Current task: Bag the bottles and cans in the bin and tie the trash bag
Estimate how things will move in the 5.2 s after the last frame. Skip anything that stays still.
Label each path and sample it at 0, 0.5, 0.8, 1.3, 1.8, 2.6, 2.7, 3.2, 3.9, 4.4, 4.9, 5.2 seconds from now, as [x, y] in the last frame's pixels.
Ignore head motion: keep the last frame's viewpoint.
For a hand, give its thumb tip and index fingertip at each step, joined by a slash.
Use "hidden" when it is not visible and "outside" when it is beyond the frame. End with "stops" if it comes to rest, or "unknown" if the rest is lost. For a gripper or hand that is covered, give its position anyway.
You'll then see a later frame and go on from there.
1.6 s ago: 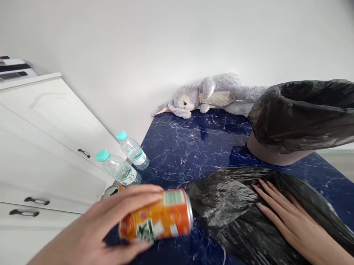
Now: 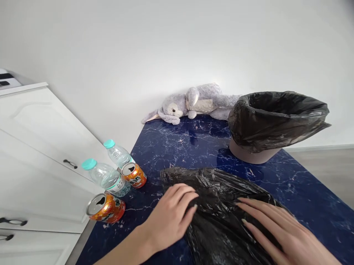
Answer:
loose black trash bag: [221, 217] [210, 211] [204, 202] [209, 206] [219, 212] [220, 215] [221, 218] [218, 219] [228, 242] [236, 226] [224, 211] [217, 205]
left hand: [197, 208]/[200, 195] [186, 205]/[184, 177] [182, 197]/[183, 176] [186, 210]/[185, 184] [188, 211]/[185, 183] [185, 207]/[180, 184] [185, 208]/[181, 185] outside/[209, 258] outside [192, 209]/[199, 190] [217, 219]/[211, 190] [210, 215]/[206, 189]
right hand: [245, 228]/[233, 203] [228, 208]/[223, 182] [212, 189]/[209, 169] [225, 198]/[222, 173] [237, 206]/[236, 179] [239, 207]/[237, 181] [240, 207]/[237, 181] [244, 214]/[239, 187] outside [280, 224]/[277, 227] [260, 255]/[250, 221] [241, 226]/[238, 197]

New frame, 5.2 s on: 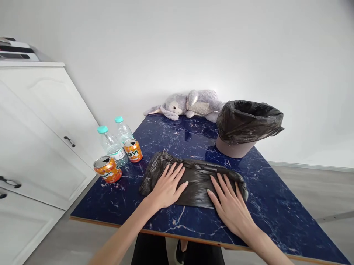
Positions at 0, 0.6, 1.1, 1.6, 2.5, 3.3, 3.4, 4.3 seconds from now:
loose black trash bag: [195, 183] [192, 180] [190, 191] [199, 208] [220, 184] [215, 188] [214, 186] [209, 192]
left hand: [187, 185]/[188, 167] [162, 168]/[166, 159] [147, 164]/[155, 160] [157, 164]/[164, 162] [229, 202]/[231, 186] [221, 190]/[220, 170] [220, 191]/[217, 170] [196, 208]/[202, 191]
right hand: [209, 194]/[211, 175] [197, 195]/[200, 176] [171, 233]/[170, 196] [218, 230]/[204, 216] [239, 209]/[240, 182] [221, 180]/[217, 169] [221, 182]/[214, 172] [235, 212]/[229, 206]

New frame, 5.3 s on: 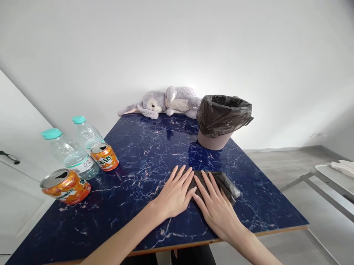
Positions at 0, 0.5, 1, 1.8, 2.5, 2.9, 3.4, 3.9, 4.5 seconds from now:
loose black trash bag: [210, 186] [208, 182] [235, 169] [236, 172] stops
left hand: [196, 191]/[198, 173] [168, 157]/[173, 160] [169, 160]/[173, 164] [163, 157]/[165, 153] [167, 159]/[166, 151] [168, 160]/[165, 150] [167, 160]/[165, 150] [164, 158]/[160, 148] [142, 146]/[146, 145]
right hand: [196, 198]/[195, 176] [201, 191]/[197, 175] [232, 177]/[226, 163] [162, 165]/[158, 157] [165, 166]/[161, 153] [165, 166]/[161, 152] [165, 166]/[160, 152] [163, 166]/[160, 153] [170, 158]/[166, 146]

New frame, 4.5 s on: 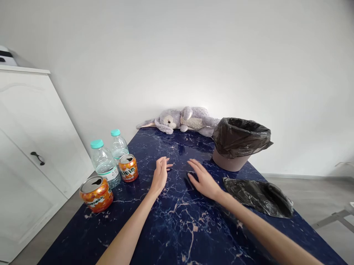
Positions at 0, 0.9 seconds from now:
small bin lined with a black bag: [239, 144] [230, 146]
right hand: [190, 172]/[187, 161] [233, 134]/[234, 135]

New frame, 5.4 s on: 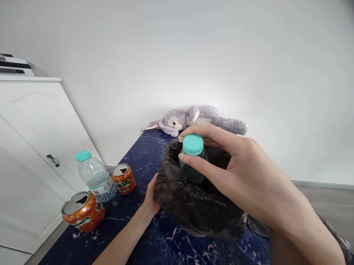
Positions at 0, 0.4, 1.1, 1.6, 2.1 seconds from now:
clear plastic bottle with teal cap: [193, 162] [191, 165] [180, 173] stops
clear plastic bottle with teal cap: [97, 177] [97, 177] [97, 177] [97, 177] [87, 181]
right hand: [185, 157]/[178, 144] [189, 163]/[177, 152] [186, 155]/[179, 150] [56, 230]/[50, 235] [76, 164]/[79, 147]

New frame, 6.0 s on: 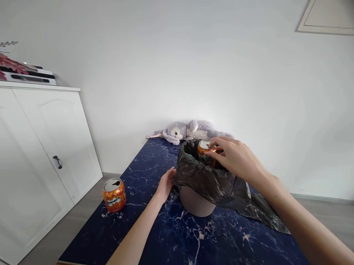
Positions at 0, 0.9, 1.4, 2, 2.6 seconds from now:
orange soda can: [114, 195] [116, 196] [117, 193] [216, 130] [213, 165]
right hand: [210, 150]/[211, 149] [125, 196]/[123, 190] [119, 198]/[125, 194] [228, 145]/[229, 140] [244, 159]/[242, 157]

